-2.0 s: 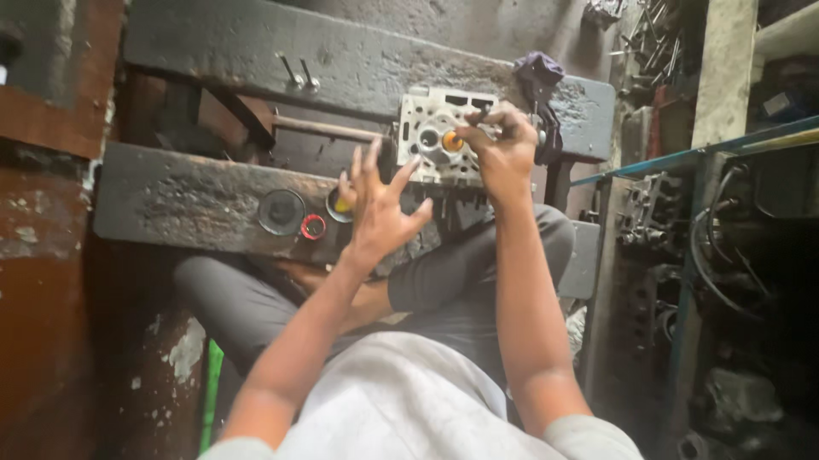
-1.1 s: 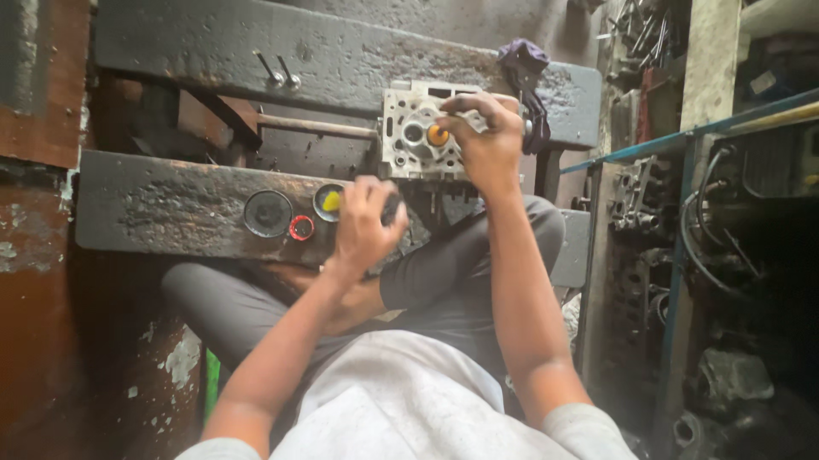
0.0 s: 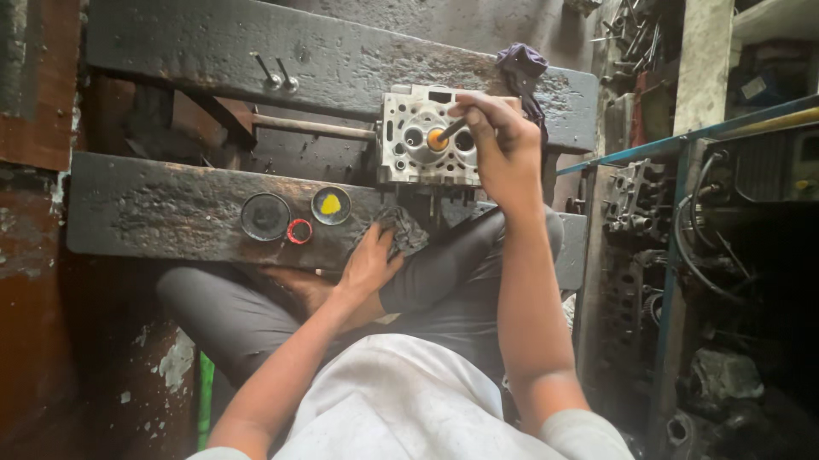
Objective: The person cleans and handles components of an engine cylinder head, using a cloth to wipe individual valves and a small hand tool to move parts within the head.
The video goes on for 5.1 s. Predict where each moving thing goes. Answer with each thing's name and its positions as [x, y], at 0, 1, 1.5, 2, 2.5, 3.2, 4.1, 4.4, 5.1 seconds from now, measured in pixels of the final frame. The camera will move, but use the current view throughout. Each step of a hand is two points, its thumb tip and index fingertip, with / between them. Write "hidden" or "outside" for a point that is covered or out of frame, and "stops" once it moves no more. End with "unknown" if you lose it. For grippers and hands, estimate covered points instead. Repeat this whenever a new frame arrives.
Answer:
valve lapping stick with orange suction cup: [453, 128] [465, 116] [471, 132] [466, 132] [458, 151] [461, 147] [460, 139] [458, 134] [450, 138]
left hand: [401, 258]/[393, 230] [437, 212]/[422, 165] [410, 249]/[406, 226] [437, 188]/[423, 149] [495, 148]/[472, 81] [483, 148]/[469, 83] [487, 144]/[467, 80] [443, 258]/[422, 211] [367, 246]/[338, 208]
right hand: [474, 121]/[474, 98] [463, 117]/[461, 105] [464, 129]/[462, 119] [529, 70]/[502, 54] [536, 83]/[529, 53] [512, 88]/[514, 66] [502, 88]/[514, 63] [521, 59]/[485, 58] [501, 79]/[489, 107]

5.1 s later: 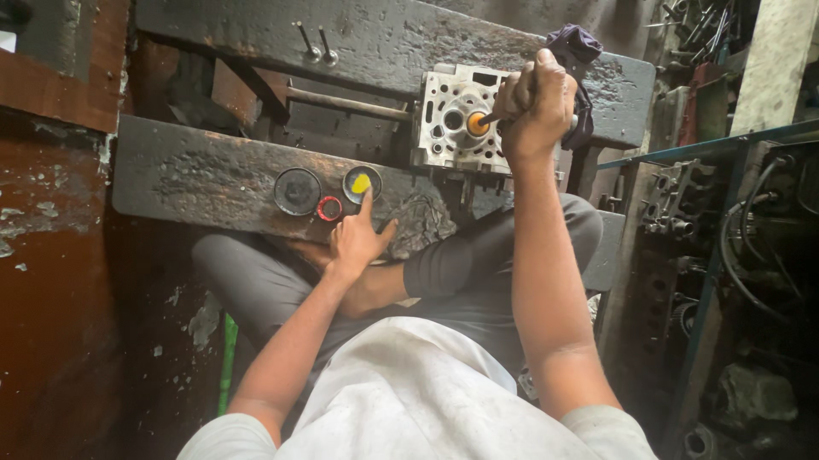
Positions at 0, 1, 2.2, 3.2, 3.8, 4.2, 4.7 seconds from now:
valve lapping stick with orange suction cup: [491, 119] [497, 128] [510, 114] [496, 125] [508, 113] [501, 128] [506, 117]
left hand: [393, 225]/[367, 185] [435, 171]/[442, 133] [447, 155]/[468, 122] [449, 154]/[461, 119] [435, 160]/[462, 118] [415, 238]/[425, 212] [424, 236]/[422, 227]
right hand: [552, 58]/[536, 87] [502, 117]/[511, 113] [514, 106]/[510, 93] [503, 110]/[506, 108] [512, 101]/[505, 92] [509, 118]/[510, 111] [526, 76]/[518, 91]

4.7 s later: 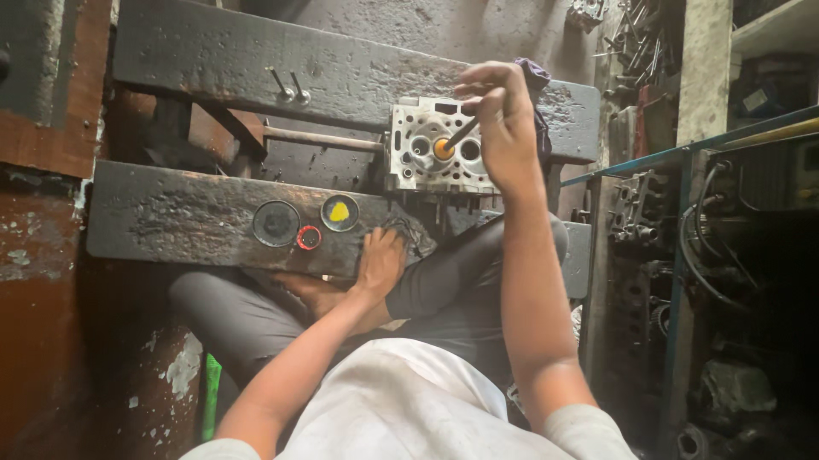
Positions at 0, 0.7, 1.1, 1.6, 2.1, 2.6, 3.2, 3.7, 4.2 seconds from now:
valve lapping stick with orange suction cup: [466, 129] hidden hidden [467, 145] [468, 138] [466, 128] [452, 149] [450, 122] [446, 133]
left hand: [405, 250]/[403, 241] [504, 104]/[506, 57] [498, 86]/[497, 44] [502, 154]/[479, 97] [502, 174]/[474, 115] [504, 148]/[463, 73] [453, 66]/[449, 28] [385, 156]/[371, 137] [365, 128]/[355, 108]
right hand: [479, 91]/[475, 106] [499, 97]/[479, 74] [511, 99]/[510, 78] [521, 89]/[525, 67] [497, 66]/[530, 32] [520, 61]/[522, 37] [498, 114]/[491, 84] [492, 95]/[472, 116] [477, 113]/[474, 147]

